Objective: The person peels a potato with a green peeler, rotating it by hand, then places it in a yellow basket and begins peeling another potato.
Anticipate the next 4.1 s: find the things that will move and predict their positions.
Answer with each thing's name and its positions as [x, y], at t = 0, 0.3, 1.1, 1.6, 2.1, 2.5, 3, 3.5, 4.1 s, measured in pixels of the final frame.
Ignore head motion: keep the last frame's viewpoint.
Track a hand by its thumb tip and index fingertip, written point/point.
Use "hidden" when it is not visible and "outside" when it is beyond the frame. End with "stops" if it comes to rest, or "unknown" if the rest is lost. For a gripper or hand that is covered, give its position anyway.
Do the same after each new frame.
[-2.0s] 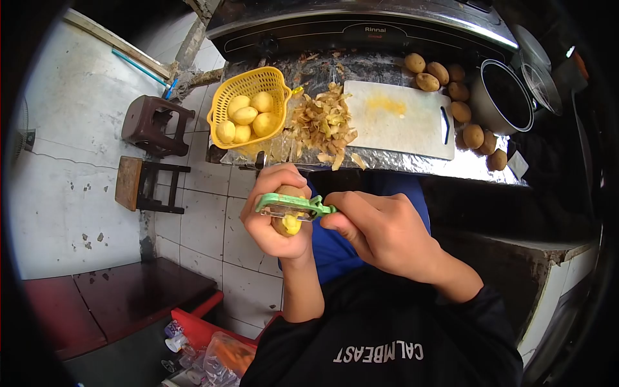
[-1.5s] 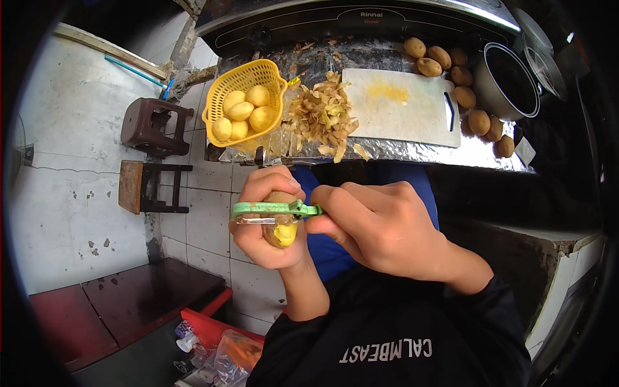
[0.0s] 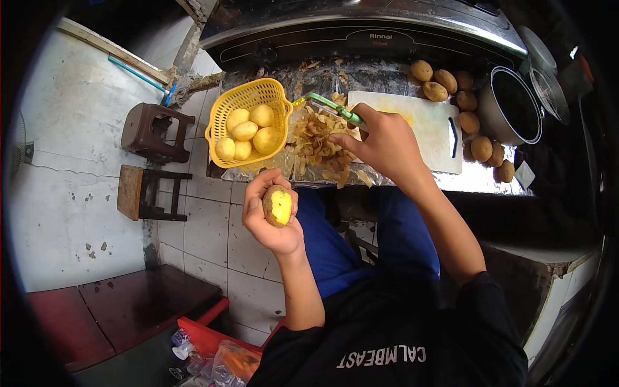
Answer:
partly peeled potato: [278, 206] [280, 209] [282, 232] [287, 240] [303, 239] [283, 217] [282, 217] [280, 219] [283, 212]
green vegetable peeler: [336, 108] [302, 197] [282, 225] [286, 237] [299, 204] [329, 128] [335, 116] [329, 124] [316, 161]
left hand: [251, 200]/[273, 170] [250, 199]/[275, 180] [253, 228]/[268, 199] [263, 232]/[286, 209] [271, 242]/[283, 206] [254, 213]/[275, 189] [257, 212]/[276, 192] [255, 215]/[273, 197] [257, 207]/[278, 187]
right hand: [338, 135]/[358, 122] [324, 218]/[345, 211] [305, 242]/[336, 236] [315, 244]/[338, 226] [323, 230]/[350, 223] [327, 145]/[350, 149] [331, 138]/[352, 134] [339, 143]/[329, 110] [317, 198]/[330, 175]

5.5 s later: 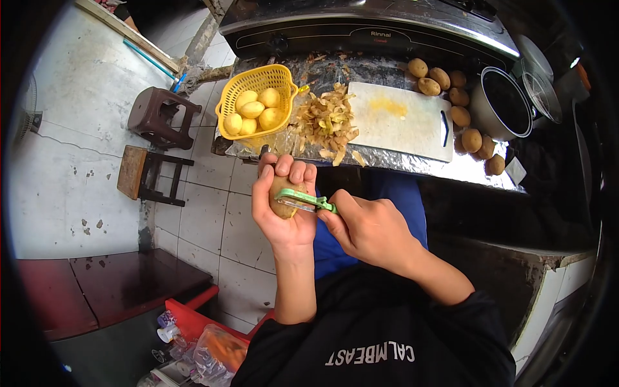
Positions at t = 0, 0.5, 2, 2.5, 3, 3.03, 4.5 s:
partly peeled potato: [284, 197] [282, 207] [293, 203] [305, 205] [304, 191] stops
green vegetable peeler: [308, 201] [294, 195] [312, 183] [310, 175] [317, 166] [318, 165] [338, 163]
left hand: [264, 169]/[268, 161] [261, 179]/[267, 159] [264, 184]/[286, 133] [279, 191]/[298, 132] [260, 164]/[290, 166] [259, 165]/[291, 165] [280, 171]/[288, 157]
right hand: [322, 218]/[346, 215] [310, 215]/[333, 211] [327, 202]/[345, 198] [327, 195]/[344, 191] [328, 187]/[347, 189] [327, 188]/[345, 190] [321, 187]/[324, 185]

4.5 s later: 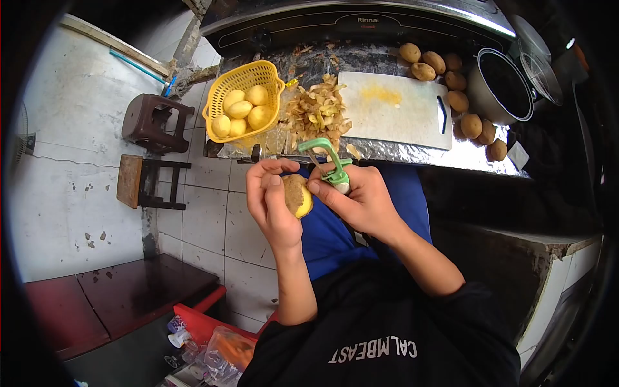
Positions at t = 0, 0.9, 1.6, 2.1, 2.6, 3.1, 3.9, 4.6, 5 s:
partly peeled potato: [297, 195] [288, 173] [281, 173] [275, 180] [273, 162] [272, 166] [276, 189] [283, 169] [293, 149]
green vegetable peeler: [329, 162] [310, 72] [292, 179] [283, 167] [300, 110] [287, 171] [276, 161] [285, 135] [294, 118]
left hand: [268, 175]/[275, 159] [267, 156]/[291, 148] [250, 165]/[268, 150] [244, 171]/[267, 156] [243, 150]/[266, 134] [247, 150]/[272, 139] [246, 167]/[280, 147] [256, 144]/[292, 120] [275, 130]/[304, 107]
right hand: [313, 188]/[316, 186] [312, 93]/[325, 85] [309, 194]/[333, 191] [296, 188]/[320, 187] [313, 131]/[330, 140] [300, 186]/[324, 182] [292, 179]/[317, 174] [300, 151]/[320, 150] [309, 130]/[324, 136]

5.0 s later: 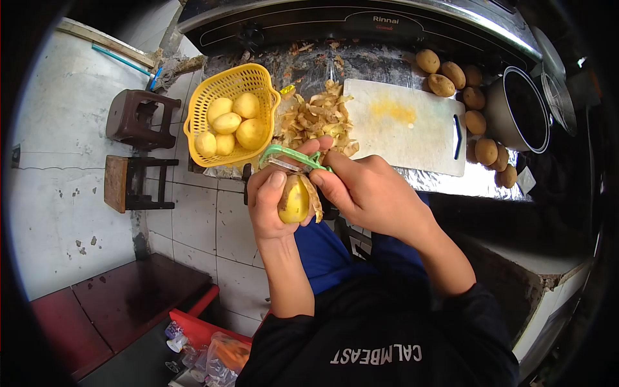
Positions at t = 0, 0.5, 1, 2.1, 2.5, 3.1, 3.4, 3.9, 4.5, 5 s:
partly peeled potato: [295, 198] [303, 171] [298, 168] [302, 177] [305, 187] [300, 195] [306, 202] [312, 182] [325, 197] [320, 214]
green vegetable peeler: [297, 159] [307, 138] [308, 140] [309, 157] [305, 160] [311, 173] [306, 178] [307, 165] [316, 169] [332, 187]
left hand: [272, 175]/[308, 140] [289, 153]/[323, 116] [266, 157]/[311, 110] [258, 182]/[312, 108] [287, 192]/[312, 106] [255, 223]/[290, 98] [277, 238]/[291, 103] [277, 211]/[306, 89] [286, 238]/[320, 92] [273, 171]/[311, 170]
right hand: [317, 179]/[334, 181] [324, 153]/[339, 162] [327, 154]/[342, 165] [329, 171]/[341, 167] [327, 176]/[339, 170] [332, 190]/[342, 195] [328, 195]/[344, 194] [331, 173]/[348, 176] [338, 185]/[332, 181] [350, 212]/[370, 205]

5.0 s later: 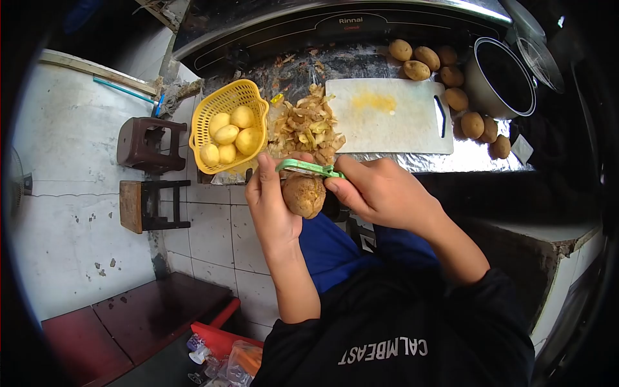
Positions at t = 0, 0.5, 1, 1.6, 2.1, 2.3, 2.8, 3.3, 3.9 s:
partly peeled potato: [304, 194] [284, 187] [294, 180] [285, 197] [286, 200] [285, 203] [285, 193] [284, 151] [272, 143]
green vegetable peeler: [310, 169] [291, 183] [295, 188] [287, 190] [288, 190] [285, 184] [284, 166] [284, 115] [289, 146]
left hand: [257, 160]/[293, 158] [233, 173]/[270, 157] [269, 160]/[293, 151] [254, 175]/[276, 164] [249, 183]/[276, 172] [248, 186]/[276, 170] [254, 174]/[274, 158] [256, 134]/[272, 124] [244, 134]/[270, 113]
right hand: [329, 189]/[349, 183] [310, 198]/[327, 185] [315, 202]/[328, 187] [304, 208]/[324, 195] [305, 206]/[322, 193] [302, 202]/[321, 190] [301, 183]/[326, 180] [296, 128]/[319, 131] [303, 159]/[327, 155]

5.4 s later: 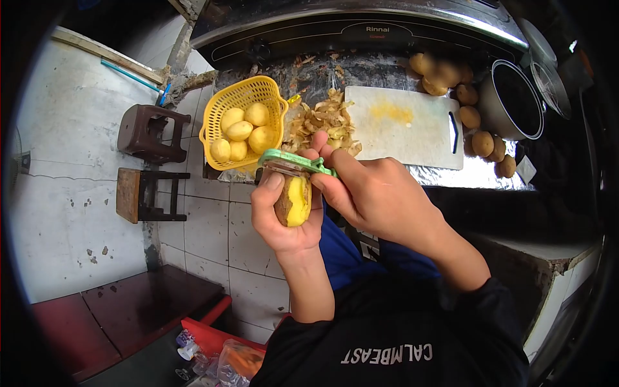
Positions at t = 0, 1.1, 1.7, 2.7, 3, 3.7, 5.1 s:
partly peeled potato: [293, 199] [281, 152] [272, 179] [324, 235] [320, 242] [324, 235] [311, 162]
green vegetable peeler: [300, 164] [331, 107] [318, 134] [349, 231] [340, 234] [327, 211] [322, 144]
left hand: [265, 185]/[299, 147] [256, 145]/[266, 117] [247, 170]/[254, 152] [290, 221]/[328, 191] [283, 231]/[318, 204] [294, 218]/[325, 199] [308, 170]/[304, 128]
right hand: [318, 184]/[338, 172] [339, 128]/[347, 115] [303, 185]/[323, 169] [370, 249]/[394, 239] [362, 253]/[386, 241] [353, 228]/[374, 216] [337, 158]/[351, 156]

